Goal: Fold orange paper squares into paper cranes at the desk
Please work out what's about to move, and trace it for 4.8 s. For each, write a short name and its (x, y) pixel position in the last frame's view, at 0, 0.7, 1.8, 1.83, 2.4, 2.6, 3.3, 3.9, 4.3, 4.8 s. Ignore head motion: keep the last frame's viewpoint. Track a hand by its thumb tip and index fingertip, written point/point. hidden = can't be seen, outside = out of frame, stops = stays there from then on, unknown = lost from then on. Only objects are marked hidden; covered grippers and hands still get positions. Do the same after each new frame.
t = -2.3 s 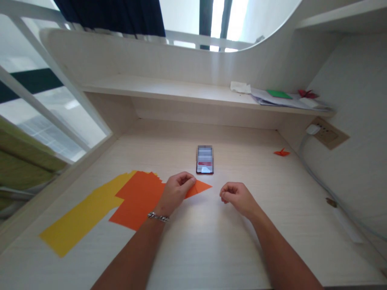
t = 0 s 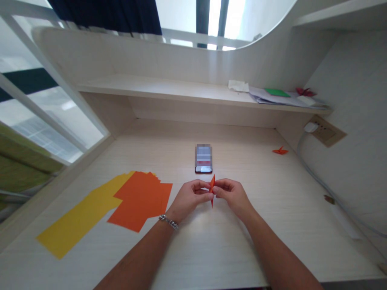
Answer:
folded orange origami paper: (212, 188) (218, 185) (214, 198) (213, 198) (211, 193) (210, 189) (210, 193) (210, 195) (208, 194) (212, 190)
left hand: (213, 196)/(212, 189) (211, 187)/(211, 180) (209, 191)/(209, 189) (208, 191)/(209, 190) (207, 188)/(208, 185) (205, 186)/(206, 183) (208, 189)/(210, 184) (210, 190)/(210, 184) (207, 184)/(208, 183) (208, 187)/(210, 181)

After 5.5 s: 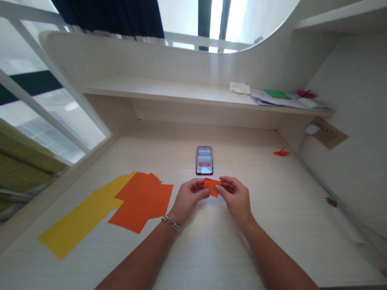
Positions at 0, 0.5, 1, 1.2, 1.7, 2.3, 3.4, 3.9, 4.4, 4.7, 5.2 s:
folded orange origami paper: (212, 187) (211, 189) (208, 186) (209, 187) (210, 187) (214, 192) (213, 192) (212, 195) (210, 189) stops
right hand: (217, 187)/(219, 179) (218, 187)/(218, 182) (217, 188)/(214, 181) (215, 188)/(214, 183) (217, 188)/(215, 184) (217, 188)/(215, 182) (217, 188)/(213, 185) (216, 189)/(212, 186) (215, 190)/(216, 182) (217, 189)/(219, 180) (214, 190)/(214, 187)

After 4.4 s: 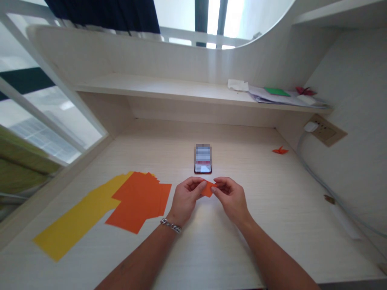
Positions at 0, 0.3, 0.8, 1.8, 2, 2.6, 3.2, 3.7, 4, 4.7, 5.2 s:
right hand: (213, 189)/(214, 181) (215, 188)/(217, 179) (213, 189)/(212, 186) (213, 186)/(211, 186) (211, 186)/(210, 187) (210, 188)/(209, 185) (214, 187)/(220, 180) (214, 188)/(223, 178) (215, 187)/(222, 177) (214, 186)/(213, 187) (214, 185)/(213, 187)

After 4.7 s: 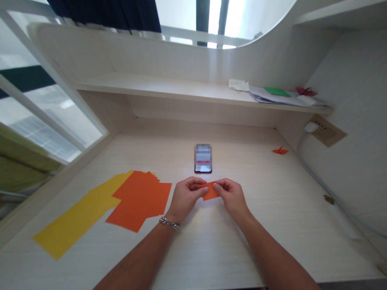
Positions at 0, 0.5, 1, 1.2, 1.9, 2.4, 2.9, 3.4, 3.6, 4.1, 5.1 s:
folded orange origami paper: (210, 191) (210, 192) (210, 193) (210, 193) (212, 188) (211, 187) (207, 188) (209, 190) (207, 188) (208, 191) (209, 199)
left hand: (209, 190)/(206, 184) (210, 190)/(208, 184) (209, 187)/(208, 183) (209, 187)/(208, 184) (213, 190)/(211, 187) (214, 191)/(212, 188) (207, 183)/(206, 187) (207, 191)/(207, 188) (207, 188)/(206, 187) (203, 181)/(206, 184) (207, 193)/(208, 193)
right hand: (214, 185)/(213, 187) (214, 184)/(213, 187) (215, 185)/(213, 187) (215, 185)/(212, 186) (212, 185)/(213, 188) (213, 185)/(213, 186) (208, 193)/(210, 188) (215, 191)/(211, 184) (212, 189)/(210, 189) stops

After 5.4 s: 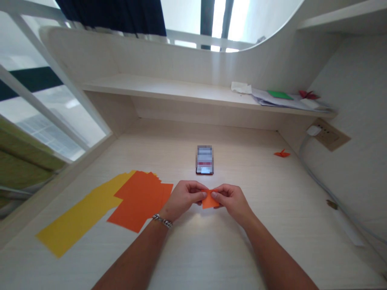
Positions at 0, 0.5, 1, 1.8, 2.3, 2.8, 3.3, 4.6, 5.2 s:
left hand: (208, 195)/(209, 192) (205, 195)/(207, 193) (205, 194)/(206, 193) (206, 194)/(208, 193) (207, 191)/(209, 188) (209, 191)/(208, 184) (208, 189)/(207, 186) (208, 191)/(206, 183) (207, 191)/(203, 184)

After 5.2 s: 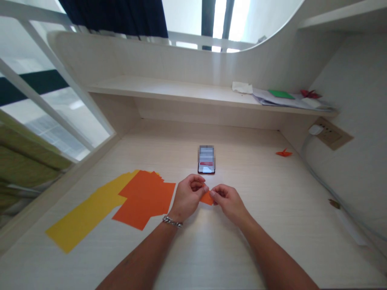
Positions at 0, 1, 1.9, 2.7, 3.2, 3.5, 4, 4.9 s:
folded orange origami paper: (207, 197) (205, 193) (205, 193) (208, 196) (206, 195) (204, 194) (205, 183) (210, 193)
left hand: (209, 189)/(205, 183) (206, 184)/(200, 177) (205, 182)/(198, 176) (209, 187)/(207, 179) (207, 186)/(203, 180) (205, 184)/(202, 179) (212, 188)/(207, 178) (215, 194)/(214, 194)
right hand: (210, 193)/(210, 197) (212, 191)/(212, 195) (212, 190)/(212, 194) (212, 191)/(212, 195) (212, 192)/(212, 197) (211, 193)/(212, 196) (214, 188)/(214, 192) (214, 194)/(217, 192)

